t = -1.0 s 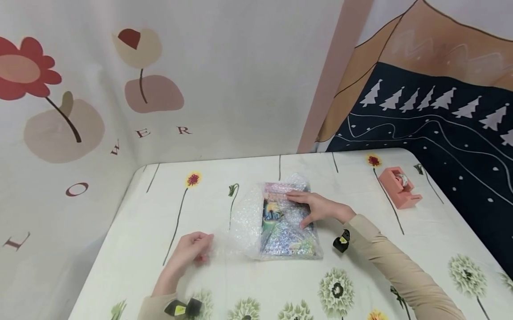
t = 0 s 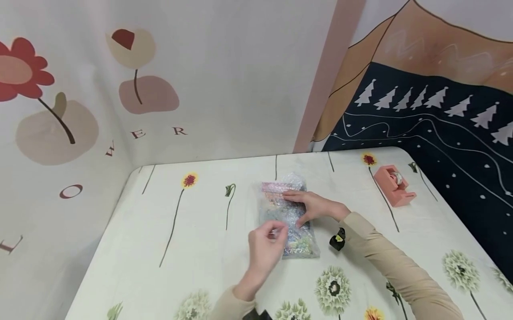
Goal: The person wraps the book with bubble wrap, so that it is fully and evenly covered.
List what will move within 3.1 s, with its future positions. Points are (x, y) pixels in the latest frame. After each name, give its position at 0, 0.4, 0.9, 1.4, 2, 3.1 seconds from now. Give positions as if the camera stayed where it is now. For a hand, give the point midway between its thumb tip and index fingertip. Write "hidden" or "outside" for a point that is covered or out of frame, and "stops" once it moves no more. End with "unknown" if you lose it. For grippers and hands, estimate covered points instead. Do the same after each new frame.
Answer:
left hand: (280, 228) (299, 234) (308, 243) (308, 248) (285, 231) (283, 223)
right hand: (282, 212) (283, 211) (279, 205) (274, 210) (276, 214) (289, 195)

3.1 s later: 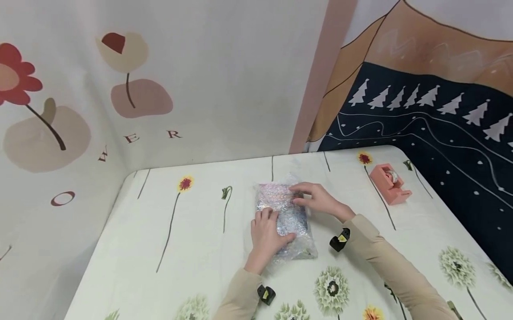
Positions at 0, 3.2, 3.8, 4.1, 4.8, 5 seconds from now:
right hand: (286, 196) (406, 192) (406, 198) (410, 206) (396, 205) (396, 204)

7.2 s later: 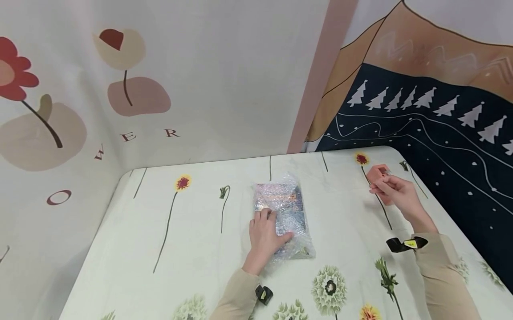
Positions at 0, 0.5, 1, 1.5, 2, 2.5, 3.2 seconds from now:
piece of clear tape: (374, 182) (353, 178) (326, 178) (301, 192) (287, 205) (282, 213) (280, 219)
right hand: (371, 183) (348, 176) (321, 178) (295, 194) (281, 211) (277, 217) (278, 224)

